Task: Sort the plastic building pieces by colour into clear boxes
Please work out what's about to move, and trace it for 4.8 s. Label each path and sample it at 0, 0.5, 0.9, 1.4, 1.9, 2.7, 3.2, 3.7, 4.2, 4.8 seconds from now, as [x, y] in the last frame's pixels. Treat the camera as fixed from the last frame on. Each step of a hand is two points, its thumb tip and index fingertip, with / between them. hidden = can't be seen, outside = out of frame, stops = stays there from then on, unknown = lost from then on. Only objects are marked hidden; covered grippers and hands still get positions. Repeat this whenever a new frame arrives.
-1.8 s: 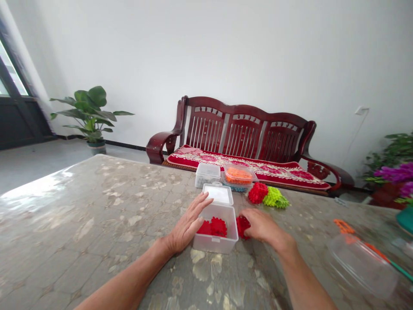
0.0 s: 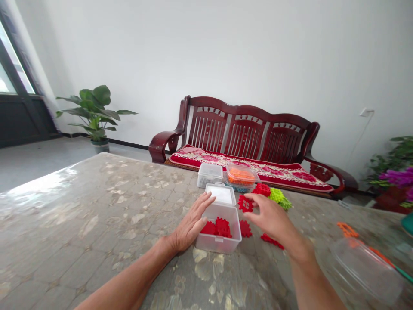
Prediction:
red square frame piece: [246, 204] [223, 227] [223, 227] [223, 227] hidden hidden hidden hidden hidden hidden
red square building piece: [245, 229] [245, 229] [244, 227] [249, 216] [219, 226] hidden hidden hidden hidden hidden
bunch of red building pieces: [261, 190] [261, 190] [261, 190] [261, 190] [261, 190] [261, 190] [258, 193] [257, 193] [259, 194] [247, 224]
right hand: [247, 214]/[242, 198] [231, 214]/[225, 205] [250, 238]/[239, 221] [254, 222]/[247, 211] [228, 216]/[221, 202] [265, 195]/[270, 181] [261, 201]/[261, 172] [262, 200]/[258, 173] [264, 199]/[262, 174] [247, 238]/[240, 202]

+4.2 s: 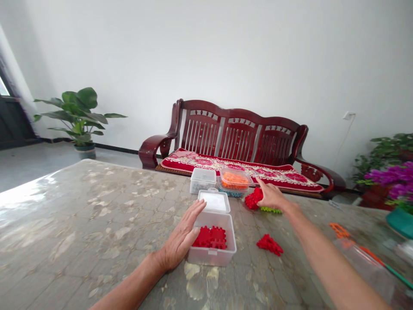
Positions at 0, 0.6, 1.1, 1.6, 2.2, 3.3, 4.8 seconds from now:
bunch of red building pieces: [254, 199] [242, 233] [242, 237] stops
red square frame piece: hidden hidden hidden [234, 216] [217, 236] hidden hidden
right hand: [259, 203]/[256, 178] [242, 247]/[235, 208] [252, 238]/[239, 214] [238, 226]/[229, 204] [245, 226]/[234, 213] [212, 240]/[206, 222] [230, 225]/[226, 210]

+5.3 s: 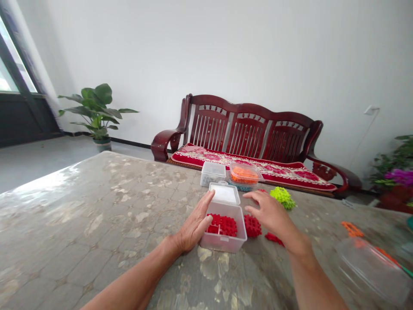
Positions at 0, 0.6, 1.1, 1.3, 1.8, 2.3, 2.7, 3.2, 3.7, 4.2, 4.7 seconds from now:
red square frame piece: hidden [250, 220] [234, 214] [228, 224] [228, 224] hidden hidden hidden hidden hidden hidden
red square frame piece: hidden hidden hidden hidden [250, 223] [254, 208] [227, 224] [227, 224] hidden hidden hidden
right hand: [247, 209]/[242, 200] [258, 227]/[251, 219] [239, 224]/[230, 204] [241, 221]/[232, 205] [259, 231]/[248, 216] [255, 219]/[247, 203] [235, 230]/[225, 217] [258, 233]/[250, 220] [251, 235]/[245, 222] [254, 229]/[246, 218] [253, 228]/[247, 218]

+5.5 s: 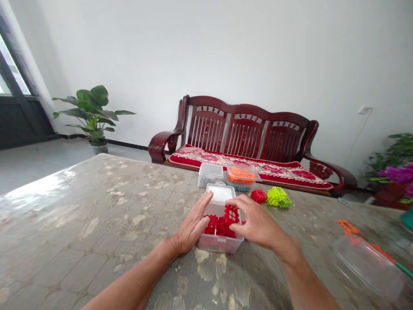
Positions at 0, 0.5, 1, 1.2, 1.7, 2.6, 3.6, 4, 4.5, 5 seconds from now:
red square frame piece: [232, 214] [226, 225] [226, 225] hidden hidden hidden hidden hidden hidden hidden
red square frame piece: hidden [247, 229] [246, 226] [254, 204] [225, 225] hidden hidden hidden hidden hidden
red triangular building piece: [275, 238] [275, 238] [275, 238] [275, 238] [274, 236] [273, 233] [219, 208] [217, 221] hidden hidden
right hand: [234, 224]/[224, 205] [253, 224]/[244, 210] [250, 233]/[244, 225] [255, 212]/[249, 198] [239, 222]/[230, 209] [282, 242]/[270, 228] [226, 211]/[221, 208] [222, 215]/[217, 218] [250, 225]/[243, 208] [252, 228]/[243, 214]

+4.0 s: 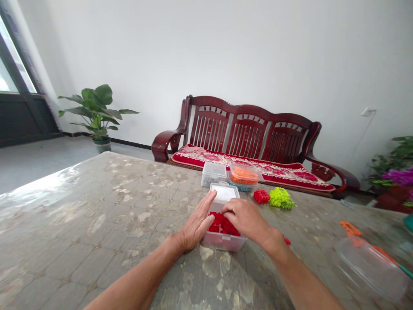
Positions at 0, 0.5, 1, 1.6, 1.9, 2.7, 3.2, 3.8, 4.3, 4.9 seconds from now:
red triangular building piece: hidden [276, 239] [275, 235] [273, 231] [257, 207] [223, 221] hidden hidden hidden hidden
red square frame piece: [252, 229] [252, 229] [252, 229] [252, 229] [252, 229] [252, 229] [252, 229] [253, 216] [220, 217] hidden
right hand: [227, 214]/[221, 217] [253, 225]/[246, 207] [255, 227]/[246, 214] [280, 237]/[274, 231] [258, 215]/[252, 204] [226, 231]/[223, 229] [253, 218]/[246, 209] [257, 224]/[249, 205] [222, 221]/[214, 200] [266, 199]/[263, 185]

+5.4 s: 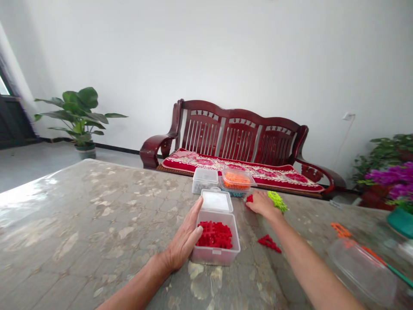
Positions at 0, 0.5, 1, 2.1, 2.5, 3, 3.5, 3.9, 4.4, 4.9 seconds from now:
small bunch of red building pieces: [250, 199] [248, 198] hidden [249, 239] [248, 234] stops
red square frame piece: hidden hidden hidden hidden hidden hidden [239, 213] [223, 229] [223, 233] [223, 233]
right hand: [249, 203]/[253, 196] [247, 202]/[249, 199] [245, 208]/[246, 202] [257, 228]/[253, 220] [245, 232]/[248, 220] [247, 234]/[250, 220] [239, 223]/[237, 203] [228, 238]/[218, 219] [249, 225]/[242, 214] [253, 240]/[250, 232]

